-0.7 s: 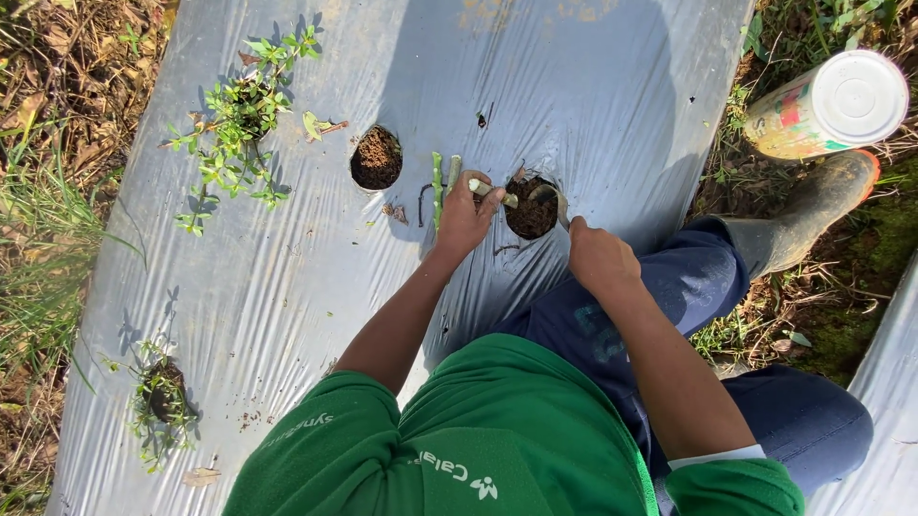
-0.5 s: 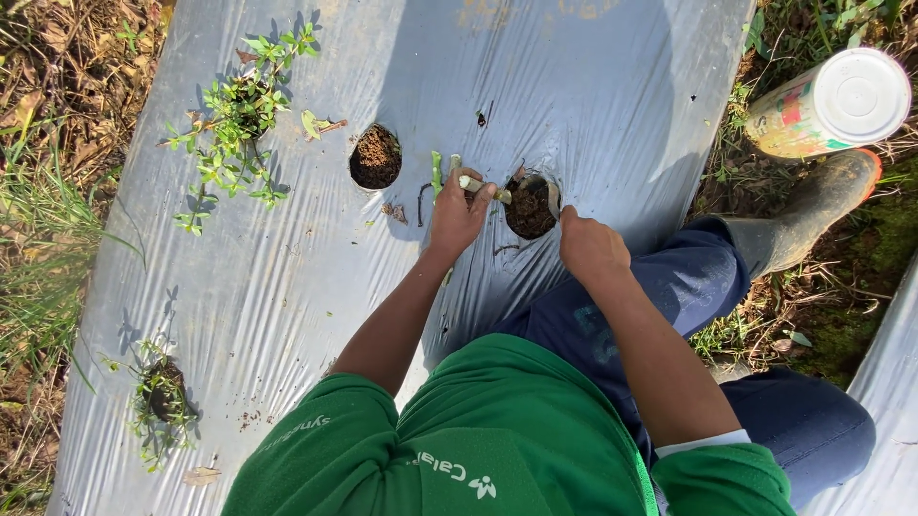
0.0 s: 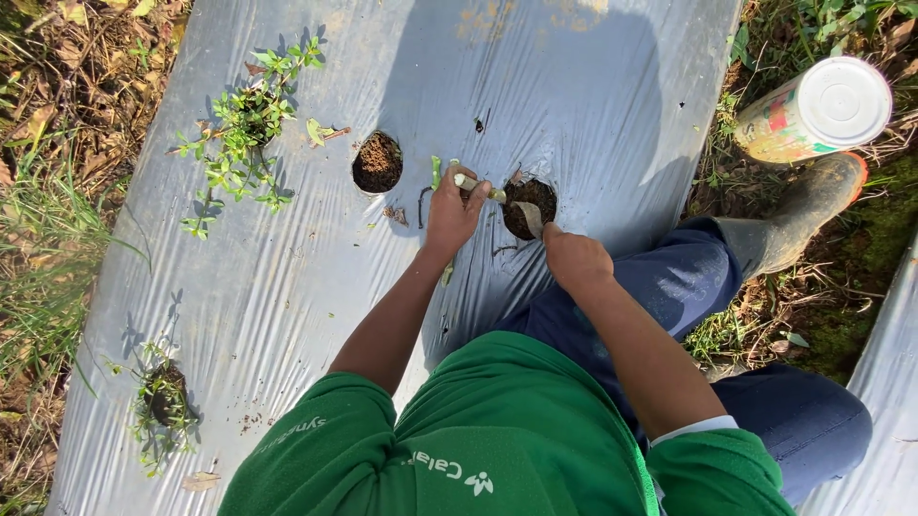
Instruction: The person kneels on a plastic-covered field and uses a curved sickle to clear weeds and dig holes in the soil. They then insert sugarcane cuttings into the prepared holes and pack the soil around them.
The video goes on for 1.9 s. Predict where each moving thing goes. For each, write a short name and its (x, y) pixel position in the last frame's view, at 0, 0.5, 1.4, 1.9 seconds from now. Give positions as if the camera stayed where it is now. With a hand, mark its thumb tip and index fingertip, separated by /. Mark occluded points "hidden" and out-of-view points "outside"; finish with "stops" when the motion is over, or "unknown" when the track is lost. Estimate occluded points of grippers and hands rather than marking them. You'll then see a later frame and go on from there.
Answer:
curved metal sickle: (534, 219) (559, 214) (559, 215) (536, 213)
right hand: (561, 250)/(558, 237) (586, 252)/(579, 226) (585, 254)/(580, 242) (565, 239)/(559, 224)

